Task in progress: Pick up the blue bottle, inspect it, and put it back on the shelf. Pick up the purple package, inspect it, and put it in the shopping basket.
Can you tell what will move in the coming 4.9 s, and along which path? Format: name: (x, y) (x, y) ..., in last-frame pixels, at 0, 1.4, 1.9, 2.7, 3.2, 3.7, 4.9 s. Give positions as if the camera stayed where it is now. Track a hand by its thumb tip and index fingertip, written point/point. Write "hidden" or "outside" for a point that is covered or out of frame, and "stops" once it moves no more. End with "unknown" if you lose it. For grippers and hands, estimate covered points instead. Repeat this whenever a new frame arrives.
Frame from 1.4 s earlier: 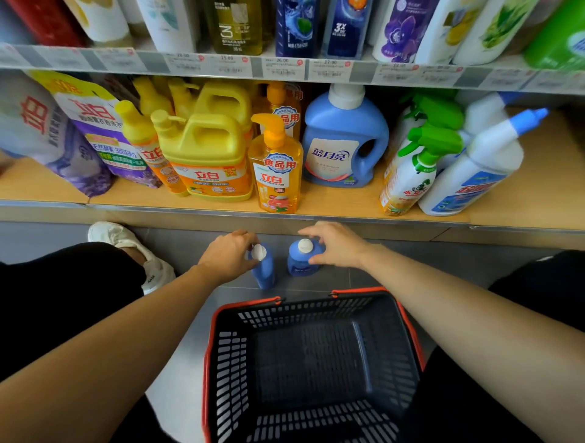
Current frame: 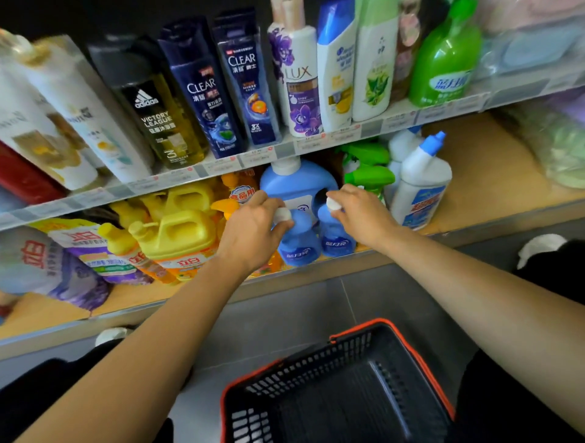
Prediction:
small blue bottle with white cap: (298, 239) (296, 238) (289, 225) stops
small blue bottle with white cap: (335, 230) (326, 224) (327, 208) stops
pale lavender fabric softener pouch: (53, 268) (53, 268) (53, 268) (44, 268) (49, 313) (134, 317) (332, 330)
left hand: (289, 218)/(281, 206) (287, 234)/(292, 200) (183, 266)/(185, 261) (4, 270)/(10, 279) outside (28, 305)/(57, 309) (292, 305)/(288, 282)
right hand: (337, 213)/(332, 198) (331, 229)/(330, 187) (241, 268)/(235, 241) (119, 247)/(100, 215) (125, 260)/(99, 219) (167, 264)/(157, 251) (311, 283)/(325, 292)

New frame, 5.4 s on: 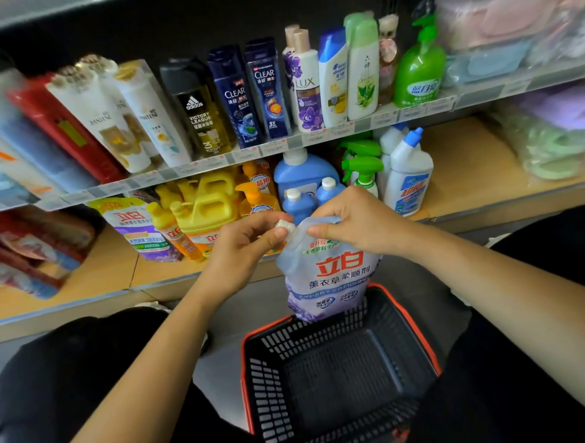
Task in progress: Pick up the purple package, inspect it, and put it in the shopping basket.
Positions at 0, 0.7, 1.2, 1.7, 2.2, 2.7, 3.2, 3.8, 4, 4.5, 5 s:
left hand: (283, 227)/(293, 220) (269, 228)/(279, 223) (275, 232)/(282, 217) (276, 219)/(272, 232) (265, 238)/(271, 217) (271, 235)/(275, 214) (270, 242)/(272, 208) (269, 239)/(273, 218) (276, 234)/(275, 231) (271, 242)/(277, 226) (278, 243)/(281, 231)
right hand: (308, 227)/(339, 234) (303, 232)/(335, 238) (304, 231)/(335, 238) (298, 234)/(324, 242) (299, 231)/(321, 240) (300, 230)/(317, 240) (300, 230)/(310, 242) (298, 232)/(316, 240) (297, 232)/(310, 238) (298, 234)/(304, 241) (301, 231)/(301, 234)

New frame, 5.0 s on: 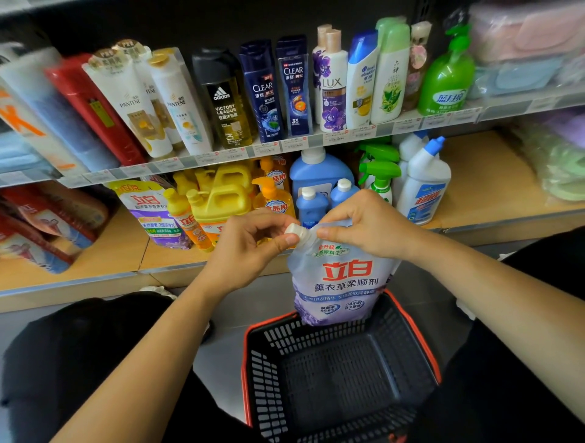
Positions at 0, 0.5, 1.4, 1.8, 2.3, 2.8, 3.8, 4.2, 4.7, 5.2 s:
pale lavender fabric softener pouch: (340, 272) (349, 243) (332, 285) (332, 344) (321, 363) (308, 329) stops
black shopping basket with red rim: (338, 370) (338, 370) (338, 370) (338, 370) (338, 370) (340, 380) (333, 328) stops
left hand: (295, 237)/(299, 225) (294, 262)/(291, 243) (270, 271)/(266, 284) (282, 353)/(270, 361) (263, 359)/(264, 370) (252, 358)/(246, 341) (182, 251)/(181, 250) (137, 205)/(109, 201) (133, 204)/(114, 200) (128, 210)/(128, 208)
right hand: (318, 228)/(317, 230) (353, 185)/(343, 179) (386, 245)/(378, 235) (372, 309)/(375, 312) (373, 336)/(376, 336) (335, 317)/(324, 300) (229, 232)/(224, 217) (171, 215)/(159, 187) (172, 207)/(162, 188) (173, 207)/(162, 188)

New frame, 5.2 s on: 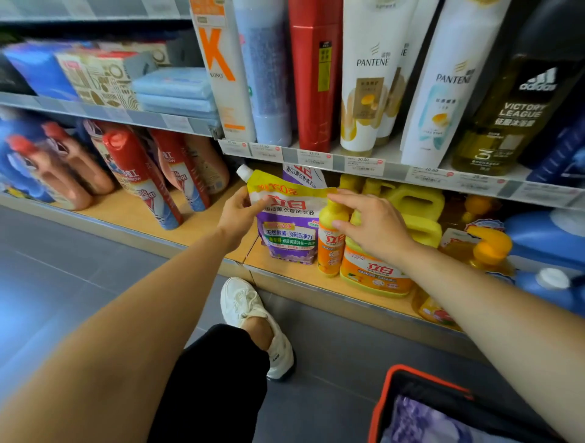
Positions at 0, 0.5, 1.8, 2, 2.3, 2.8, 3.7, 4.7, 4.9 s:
purple and yellow detergent pouch: (288, 219) (267, 236) outside outside outside outside outside outside outside
left hand: (267, 198)/(265, 193) (257, 200)/(252, 209) outside outside outside outside outside outside outside
right hand: (333, 220)/(328, 189) (330, 235)/(328, 190) outside outside outside outside outside outside outside

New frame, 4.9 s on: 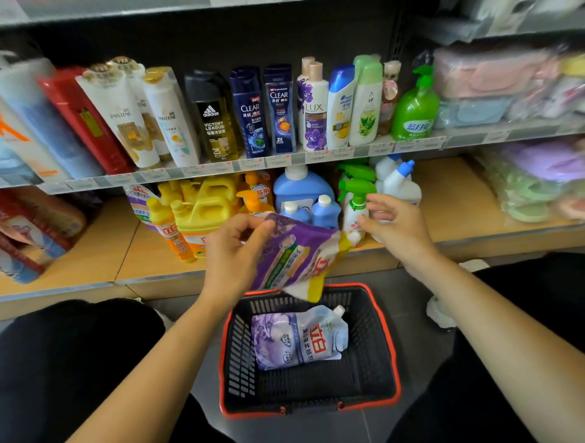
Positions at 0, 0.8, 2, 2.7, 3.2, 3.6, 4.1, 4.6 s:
purple and yellow detergent pouch: (294, 256) (311, 301) (335, 246) (330, 262) (312, 241) (336, 240) (263, 264) (190, 268)
left hand: (267, 221)/(269, 234) (307, 266)/(304, 258) (292, 300)/(300, 282) (266, 258)/(265, 257) (314, 320)/(311, 308) (304, 297)/(307, 298) (207, 259)/(209, 257) (147, 219)/(147, 219)
right hand: (358, 217)/(365, 196) (325, 240)/(319, 241) (349, 196)/(339, 195) (327, 217)/(324, 208) (339, 201)/(336, 191) (379, 188)/(376, 182) (324, 263)/(326, 255) (244, 285)/(252, 277)

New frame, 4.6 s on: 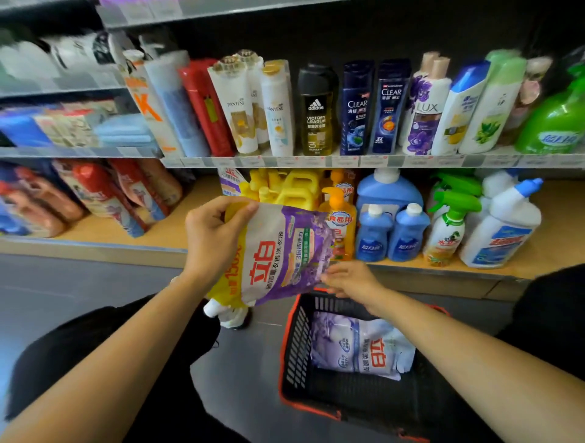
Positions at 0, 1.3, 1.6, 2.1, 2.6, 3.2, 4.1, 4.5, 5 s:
purple and yellow detergent pouch: (274, 254) (283, 286) (285, 281) (281, 290) stops
purple and yellow detergent pouch: (231, 182) (231, 182) (231, 182) (231, 182) (232, 186) (217, 199) (233, 235) (310, 215) (380, 225)
black shopping basket with red rim: (370, 365) (369, 367) (371, 363) (371, 351) stops
left hand: (254, 202)/(255, 202) (257, 283)/(259, 273) (262, 264)/(259, 260) (226, 217)/(230, 218) (243, 169)/(240, 177) (200, 190)/(207, 196) (211, 177)/(218, 190) (242, 187)/(243, 191) (321, 193)/(327, 194)
right hand: (320, 280)/(326, 274) (314, 299)/(311, 292) (307, 294)/(311, 292) (264, 212)/(262, 194) (255, 205)/(242, 182) (253, 207)/(239, 180) (229, 220)/(239, 231) (336, 192)/(348, 218) (421, 213)/(407, 224)

